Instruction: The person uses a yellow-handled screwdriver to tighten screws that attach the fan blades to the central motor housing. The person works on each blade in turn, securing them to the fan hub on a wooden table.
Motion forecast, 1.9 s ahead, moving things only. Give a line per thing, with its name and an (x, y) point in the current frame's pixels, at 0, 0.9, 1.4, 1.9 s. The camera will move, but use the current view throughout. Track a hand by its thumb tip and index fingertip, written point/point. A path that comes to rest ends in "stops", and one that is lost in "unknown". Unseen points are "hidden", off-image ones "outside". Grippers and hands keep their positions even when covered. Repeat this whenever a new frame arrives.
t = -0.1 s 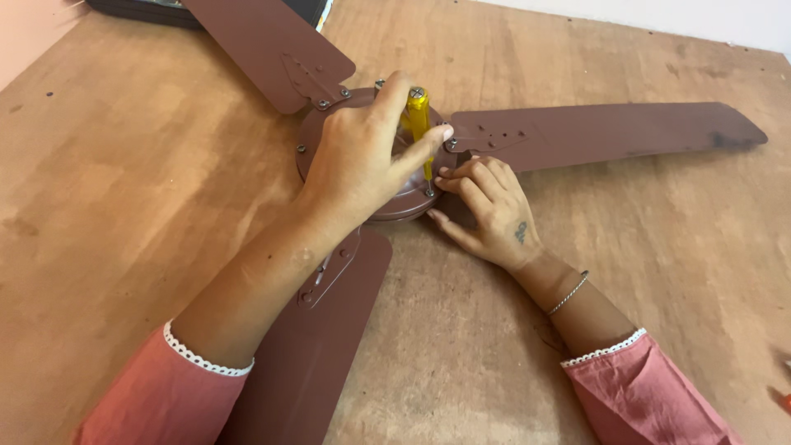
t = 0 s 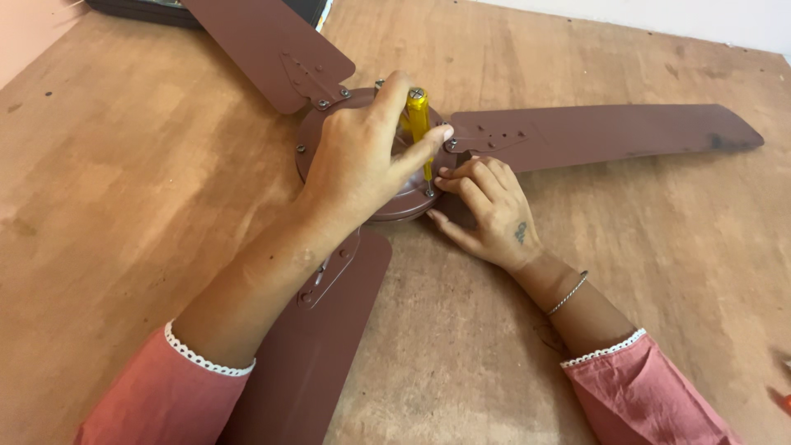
yellow-handled screwdriver: (421, 131) (447, 142) (470, 128) (452, 149)
left hand: (449, 128)/(412, 102) (462, 141)/(440, 129) (484, 136)/(451, 127) (461, 164)/(485, 139)
right hand: (436, 211)/(443, 183) (454, 201)/(448, 168) (437, 186)/(444, 162) (436, 193)/(444, 169)

